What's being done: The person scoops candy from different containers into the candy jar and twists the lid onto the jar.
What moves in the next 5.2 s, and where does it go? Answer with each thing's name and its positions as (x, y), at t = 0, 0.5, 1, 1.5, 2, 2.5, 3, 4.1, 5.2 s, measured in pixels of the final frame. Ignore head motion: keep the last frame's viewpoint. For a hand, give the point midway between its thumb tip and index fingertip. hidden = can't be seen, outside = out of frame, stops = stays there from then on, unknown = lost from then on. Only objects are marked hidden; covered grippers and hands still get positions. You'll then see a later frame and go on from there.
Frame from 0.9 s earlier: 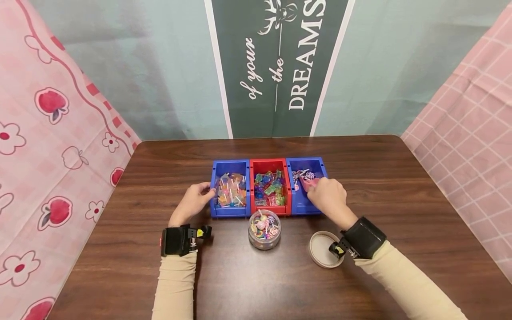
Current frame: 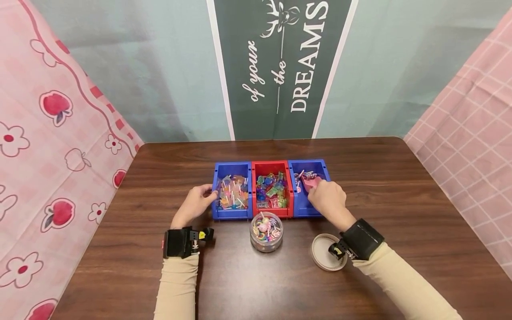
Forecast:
pink plastic scoop: (312, 184) (312, 182) (315, 181) (314, 182) (315, 182) (318, 183) (322, 185) (320, 193) (289, 222)
bunch of swirl lollipops: (308, 176) (308, 174) (309, 172) (308, 172) (307, 173) (308, 172) (310, 174) (301, 186) (268, 225)
right hand: (324, 194) (322, 195) (325, 197) (325, 196) (327, 198) (331, 200) (338, 199) (338, 206) (309, 225)

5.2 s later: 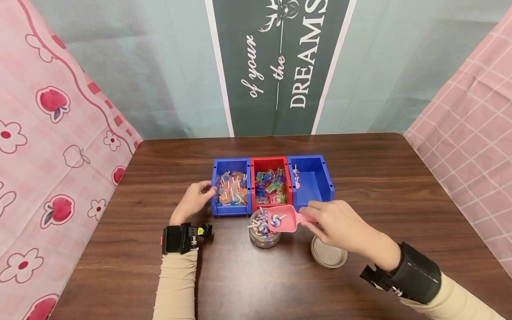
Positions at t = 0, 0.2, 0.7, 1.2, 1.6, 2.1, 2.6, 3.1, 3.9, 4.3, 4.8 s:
pink plastic scoop: (287, 219) (288, 219) (292, 215) (293, 217) (303, 214) (312, 202) (316, 196) (315, 197) (312, 195) (310, 194) (308, 190)
right hand: (307, 222) (309, 221) (310, 216) (315, 219) (326, 217) (336, 208) (338, 201) (334, 201) (332, 202) (327, 201) (324, 199)

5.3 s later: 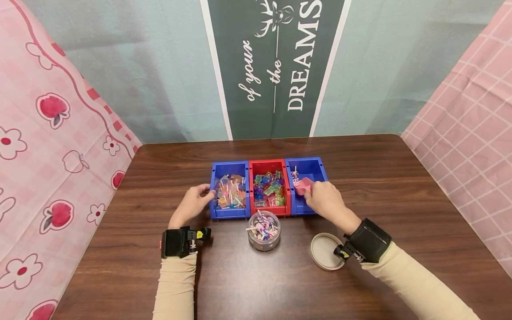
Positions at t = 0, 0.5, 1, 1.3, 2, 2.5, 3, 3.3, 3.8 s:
single swirl lollipop: hidden hidden hidden hidden hidden (295, 167) (295, 167) (294, 178) (294, 178)
right hand: (318, 197) (314, 196) (311, 199) (311, 198) (313, 197) (317, 197) (322, 197) (327, 200) (327, 202)

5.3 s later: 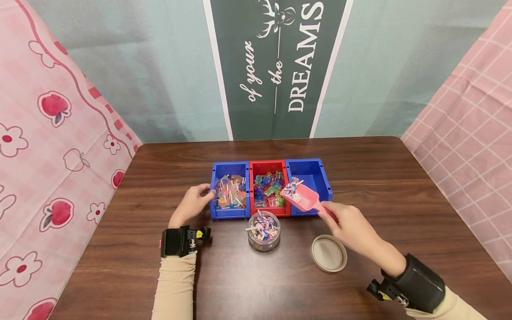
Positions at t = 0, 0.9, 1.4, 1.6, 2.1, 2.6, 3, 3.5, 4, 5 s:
pink plastic scoop: (304, 198) (283, 223) (279, 223) (281, 222) (291, 219) (293, 218) (300, 215) (315, 201) (311, 197) (305, 191)
small bunch of swirl lollipops: (292, 189) (266, 221) stops
right hand: (325, 213) (304, 231) (301, 227) (303, 225) (314, 223) (317, 223) (325, 222) (337, 210) (328, 202) (320, 201)

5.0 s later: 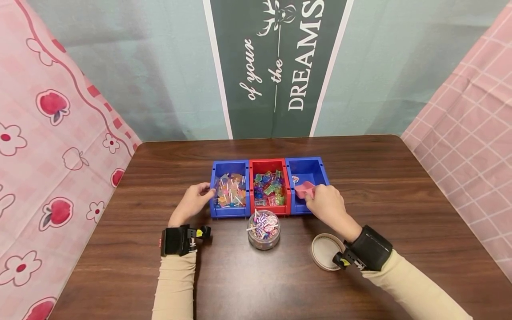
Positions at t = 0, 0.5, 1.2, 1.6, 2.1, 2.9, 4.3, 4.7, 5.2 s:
pink plastic scoop: (306, 190) (303, 184) (301, 181) (301, 181) (304, 181) (303, 193) (284, 224) (291, 218) (263, 229)
single swirl lollipop: (295, 179) (295, 177) (296, 176) (296, 176) (298, 175) (291, 186) (270, 220) (266, 221) hidden
right hand: (320, 200) (314, 196) (310, 196) (309, 197) (315, 198) (320, 213) (304, 227) (314, 221) (286, 236)

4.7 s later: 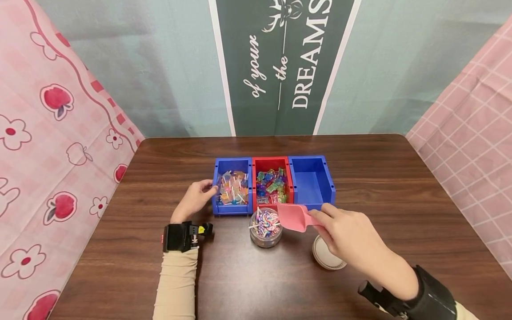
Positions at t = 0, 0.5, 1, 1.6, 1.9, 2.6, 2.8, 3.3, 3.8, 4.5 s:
pink plastic scoop: (294, 218) (267, 228) (264, 222) (274, 223) (272, 223) (259, 223) (252, 228) (269, 217) (248, 247) (250, 238)
right hand: (318, 222) (290, 235) (283, 230) (295, 230) (292, 230) (277, 230) (271, 234) (284, 227) (269, 259) (271, 253)

